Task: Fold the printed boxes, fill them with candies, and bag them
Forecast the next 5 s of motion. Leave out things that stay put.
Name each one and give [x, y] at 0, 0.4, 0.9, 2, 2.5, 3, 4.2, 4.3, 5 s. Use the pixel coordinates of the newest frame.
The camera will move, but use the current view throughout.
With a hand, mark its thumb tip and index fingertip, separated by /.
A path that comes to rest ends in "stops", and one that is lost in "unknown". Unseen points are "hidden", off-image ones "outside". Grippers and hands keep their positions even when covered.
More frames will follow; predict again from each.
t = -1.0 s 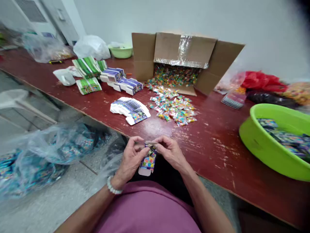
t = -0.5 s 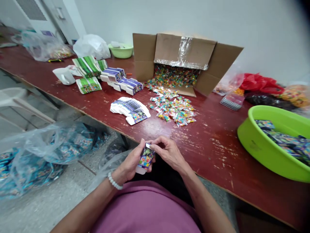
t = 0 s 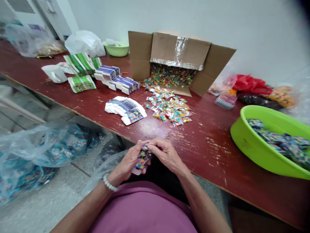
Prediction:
small purple printed box: [142, 159] [143, 152] [141, 174] [144, 166] [143, 164] [143, 164] [133, 163] [126, 162] hidden
small colorful candy packet: hidden [178, 119] [180, 123] [151, 152] hidden hidden hidden hidden hidden
left hand: [143, 141]/[153, 146] [142, 137]/[147, 138] [144, 170]/[143, 166] [149, 165]/[153, 154] [148, 154]/[153, 152] [149, 152]/[150, 148] [137, 149]/[142, 145] [128, 148]/[132, 146] [136, 121]/[131, 114]
right hand: [149, 147]/[144, 149] [171, 123]/[171, 118] [179, 120]/[178, 119] [153, 154]/[150, 155] [150, 155]/[148, 161] [148, 153]/[148, 151] [141, 162]/[139, 155] [149, 151]/[147, 148] [162, 142]/[158, 142]

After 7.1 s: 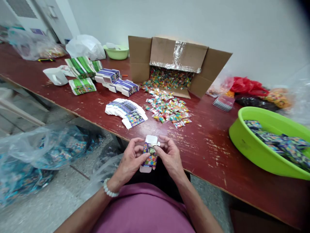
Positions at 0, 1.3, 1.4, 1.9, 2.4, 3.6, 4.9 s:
small purple printed box: [150, 155] [146, 162] [146, 164] [146, 163] [145, 174] [146, 158] [146, 162]
small colorful candy packet: hidden hidden hidden [160, 118] [160, 118] [157, 149] hidden
left hand: [152, 154]/[145, 141] [147, 144]/[156, 150] [148, 145]/[157, 149] [148, 145]/[155, 145] [148, 166]/[148, 164] [152, 159]/[152, 152] [150, 144]/[158, 146]
right hand: [155, 147]/[159, 138] [154, 148]/[154, 152] [151, 152]/[151, 151] [152, 153]/[148, 155] [162, 122]/[160, 118] [162, 145]/[161, 142] [150, 152]/[150, 152]

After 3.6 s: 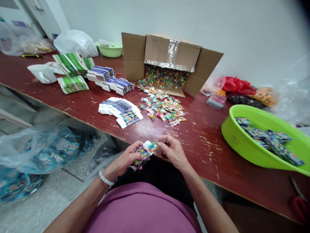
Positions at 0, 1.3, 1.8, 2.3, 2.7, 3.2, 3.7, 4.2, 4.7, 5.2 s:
small purple printed box: [141, 157] [142, 160] [134, 160] [127, 154] [118, 162] [111, 163] hidden hidden hidden hidden
small purple printed box: [130, 118] [130, 118] [130, 118] [130, 118] [130, 118] [129, 117] [131, 121] [131, 163] [131, 154] [135, 150]
left hand: [147, 158]/[147, 151] [145, 143]/[153, 144] [139, 145]/[146, 142] [130, 138]/[135, 136] [120, 145]/[126, 144] [115, 160]/[115, 156] [117, 149]/[117, 144] [137, 166]/[149, 162] [143, 154]/[141, 156] [136, 148]/[128, 135]
right hand: [157, 143]/[156, 141] [145, 150]/[145, 151] [140, 153]/[138, 151] [124, 165]/[128, 139] [116, 173]/[117, 149] [132, 119]/[139, 115] [141, 118]/[143, 121] [137, 141]/[137, 141] [137, 148]/[137, 149] [140, 141]/[142, 133]

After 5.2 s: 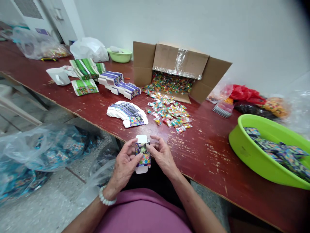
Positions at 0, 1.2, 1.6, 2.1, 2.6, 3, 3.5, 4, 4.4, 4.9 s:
small purple printed box: [142, 155] [140, 163] [140, 163] [146, 177] [129, 188] [143, 163] [140, 158] [141, 160] [149, 163] [150, 163]
small colorful candy packet: hidden [180, 129] [180, 129] [180, 128] [181, 130] [168, 140] [163, 146] [165, 147] [165, 151] [165, 152]
left hand: [144, 154]/[136, 140] [140, 145]/[148, 147] [141, 145]/[149, 150] [151, 164]/[151, 164] [127, 193]/[132, 186] [143, 166]/[146, 159] [148, 158]/[147, 150] [151, 159]/[148, 153] [158, 167]/[156, 160] [159, 167]/[158, 160]
right hand: [147, 146]/[149, 138] [145, 151]/[143, 150] [145, 150]/[143, 152] [179, 127]/[179, 125] [183, 128]/[181, 130] [175, 136]/[174, 139] [169, 141]/[169, 142] [170, 142]/[170, 144] [168, 145]/[168, 147] [169, 146]/[169, 148]

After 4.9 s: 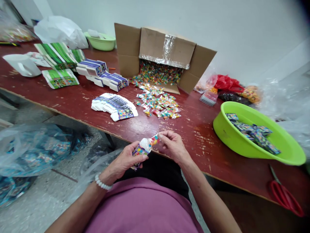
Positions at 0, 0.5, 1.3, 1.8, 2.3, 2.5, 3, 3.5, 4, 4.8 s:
small purple printed box: [140, 153] [141, 154] [140, 154] [141, 152] [138, 157] [139, 159] [137, 159] [136, 159] [162, 142] hidden
small colorful candy packet: [154, 140] [153, 142] [147, 143] hidden hidden hidden hidden hidden hidden hidden
left hand: [150, 156]/[148, 150] [150, 157]/[149, 150] [149, 156]/[149, 149] [151, 155]/[150, 148] [141, 144]/[147, 147] [141, 143]/[146, 146] [143, 142]/[148, 141] [142, 142]/[148, 142] [138, 128]/[142, 128] [125, 116]/[122, 116]
right hand: [158, 135]/[158, 137] [157, 136]/[158, 138] [154, 138]/[155, 141] [151, 142]/[149, 140] [146, 146]/[144, 142] [145, 145]/[143, 144] [142, 151]/[141, 149] [143, 149]/[140, 150] [161, 148]/[164, 130] [149, 131]/[154, 121]

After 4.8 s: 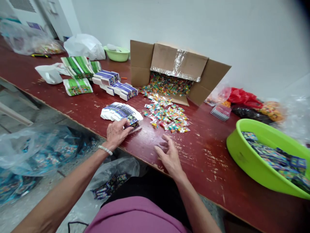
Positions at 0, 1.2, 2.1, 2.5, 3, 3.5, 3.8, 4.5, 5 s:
small purple printed box: [132, 122] [149, 168] [147, 182] [143, 180] [141, 179] [138, 176] [138, 176] [138, 180] [120, 197]
left hand: [132, 128]/[129, 128] [155, 170]/[152, 158] [149, 168]/[144, 152] [142, 156]/[152, 170] [142, 158]/[153, 167] [142, 157]/[152, 160] [140, 156]/[151, 171] [140, 167]/[144, 161] [117, 198]/[124, 191]
right hand: [156, 147]/[162, 136] [154, 159]/[152, 158] [151, 165]/[153, 163] [149, 163]/[149, 164] [149, 163]/[145, 165] [145, 161]/[146, 165] [143, 160]/[143, 161] [151, 134]/[149, 129] unknown

